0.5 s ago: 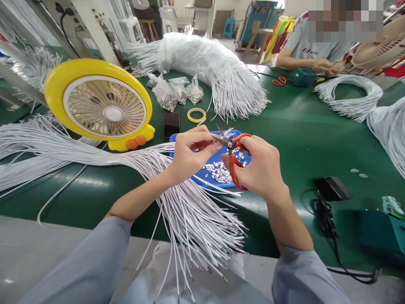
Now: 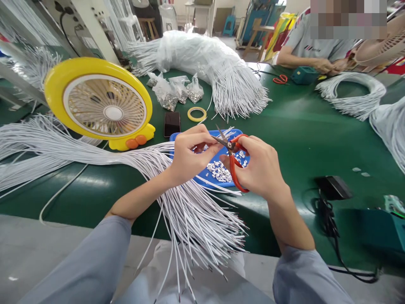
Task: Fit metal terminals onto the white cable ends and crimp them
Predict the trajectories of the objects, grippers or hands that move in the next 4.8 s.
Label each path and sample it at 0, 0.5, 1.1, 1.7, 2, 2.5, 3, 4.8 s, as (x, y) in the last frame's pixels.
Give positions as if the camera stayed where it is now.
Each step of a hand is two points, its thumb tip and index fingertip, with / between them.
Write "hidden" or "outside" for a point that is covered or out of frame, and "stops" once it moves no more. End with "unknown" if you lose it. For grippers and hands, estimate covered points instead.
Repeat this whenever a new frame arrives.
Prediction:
red-handled scissors: (232, 149) (241, 144) (266, 145) (267, 147) (269, 141) (254, 151) (253, 141) (275, 121)
white cable: (217, 142) (212, 128) (230, 152) (232, 158) (231, 152) (228, 151) (242, 194) hidden
left hand: (225, 145)/(223, 147) (219, 135)/(215, 138) (236, 158)/(232, 158) (238, 160)/(229, 170) (240, 162)/(229, 161) (237, 157)/(224, 157) (244, 191)/(235, 194) unknown
right hand: (221, 158)/(235, 155) (228, 152)/(239, 153) (234, 149)/(246, 150) (234, 155)/(246, 153) (237, 146)/(245, 149) (227, 153)/(239, 151) (249, 148)/(258, 150) (258, 125)/(255, 129)

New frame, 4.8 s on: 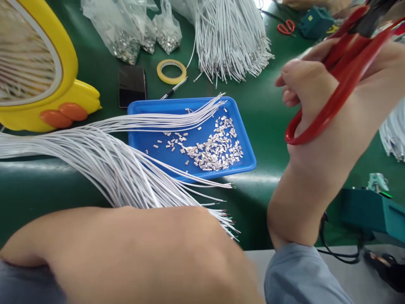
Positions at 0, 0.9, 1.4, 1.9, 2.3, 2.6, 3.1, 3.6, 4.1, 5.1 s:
red-handled scissors: (354, 44) hidden hidden hidden hidden hidden hidden (251, 121) (239, 133) (238, 131)
white cable: hidden (201, 123) (180, 117) hidden hidden hidden (226, 131) hidden hidden hidden

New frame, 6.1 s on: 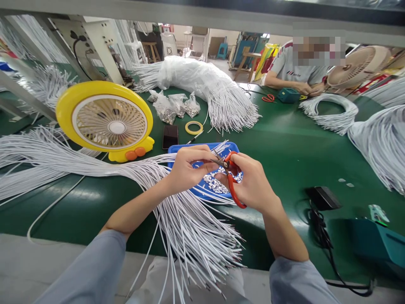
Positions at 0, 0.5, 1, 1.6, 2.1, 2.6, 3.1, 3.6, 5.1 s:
red-handled scissors: (227, 168) (259, 157) (257, 163) (255, 164) (255, 171) (248, 156) (249, 178) (257, 181) (265, 170)
white cable: (216, 161) (219, 161) (227, 169) (225, 169) (226, 168) (236, 201) (244, 231) hidden hidden
white cable: hidden hidden hidden hidden hidden hidden hidden (197, 157) (229, 170)
left hand: (220, 165)/(223, 166) (221, 166)/(220, 169) (230, 175)/(227, 176) (231, 176)/(222, 177) (229, 170)/(223, 172) (237, 204)/(237, 207) (244, 242)/(233, 232) (197, 165)/(196, 158) (235, 178)/(226, 174)
right hand: (215, 175)/(232, 175) (233, 159)/(241, 162) (227, 166)/(241, 169) (229, 164)/(238, 168) (228, 167)/(238, 169) (234, 155)/(236, 155) (243, 170)/(244, 172) (250, 172)/(250, 177) (236, 167)/(243, 170)

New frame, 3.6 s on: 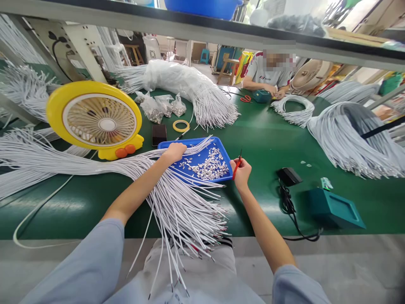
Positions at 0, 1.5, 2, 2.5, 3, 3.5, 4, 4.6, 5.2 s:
red-handled scissors: (238, 165) (235, 145) (232, 147) stops
white cable: (186, 149) (210, 149) (211, 147) (209, 145) (209, 148) (209, 149) (210, 148) (210, 148) (208, 145)
left hand: (187, 156)/(186, 151) (215, 154)/(209, 153) (213, 150)/(209, 150) (211, 145)/(210, 151) (213, 147)/(211, 157) (213, 146)/(209, 160) (213, 148)/(209, 158) (212, 152)/(208, 152) (209, 148)/(211, 150)
right hand: (232, 158)/(232, 163) (215, 145)/(220, 148) (213, 147)/(219, 149) (217, 143)/(220, 146) (212, 147)/(218, 148) (210, 151)/(217, 149) (212, 148)/(220, 149) (212, 148)/(218, 149) (215, 145)/(220, 147)

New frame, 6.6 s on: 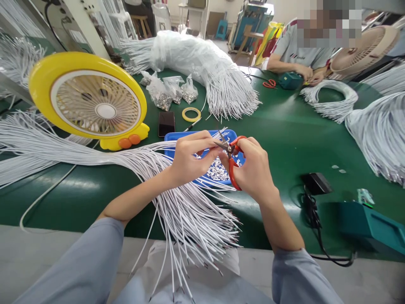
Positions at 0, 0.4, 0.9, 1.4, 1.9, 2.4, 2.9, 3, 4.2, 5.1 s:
red-handled scissors: (231, 151) (272, 137) (266, 154) (270, 156) (264, 164) (264, 152) (265, 155) (267, 156) (269, 152) (259, 153)
white cable: (219, 146) (222, 141) (229, 158) (232, 158) (231, 155) (229, 155) (225, 149) (223, 146) (230, 150) (228, 153)
left hand: (221, 147)/(229, 148) (223, 143)/(223, 147) (230, 155)/(229, 169) (236, 165)/(231, 164) (231, 155)/(227, 158) (232, 152)/(229, 166) (230, 150)/(227, 156) (229, 147)/(225, 153) (231, 154)/(233, 157) (234, 156)/(230, 157)
right hand: (216, 155)/(234, 158) (244, 138)/(254, 143) (233, 155)/(249, 160) (235, 156)/(250, 161) (234, 161)/(245, 164) (234, 153)/(245, 158) (234, 159)/(247, 163) (234, 159)/(246, 163) (237, 152)/(247, 158) (234, 152)/(243, 156)

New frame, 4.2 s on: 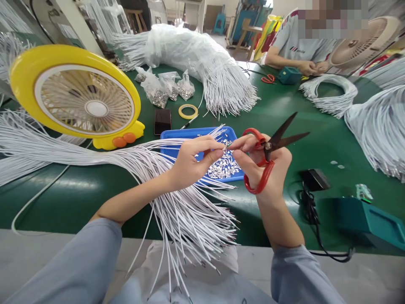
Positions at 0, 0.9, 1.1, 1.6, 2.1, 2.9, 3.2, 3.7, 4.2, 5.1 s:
red-handled scissors: (266, 149) (256, 150) (249, 152) (224, 155) (223, 154) (226, 151) (225, 152) (224, 153) (226, 155) (224, 156)
white cable: (225, 148) (224, 150) (212, 137) (203, 130) (204, 130) stops
left hand: (226, 151)/(228, 155) (229, 154)/(225, 155) (215, 139)/(220, 141) (204, 128)/(212, 128) (205, 128)/(213, 129) (206, 130)/(213, 136) (205, 130)/(212, 134) (204, 128)/(210, 135) (206, 131)/(215, 134) (206, 132)/(215, 131)
right hand: (232, 149)/(242, 155) (230, 150)/(239, 154) (223, 156)/(236, 153) (217, 162)/(234, 172) (219, 161)/(235, 174) (218, 160)/(234, 168) (219, 161)/(232, 168) (219, 161)/(233, 172) (220, 162)/(235, 173) (219, 164)/(236, 176)

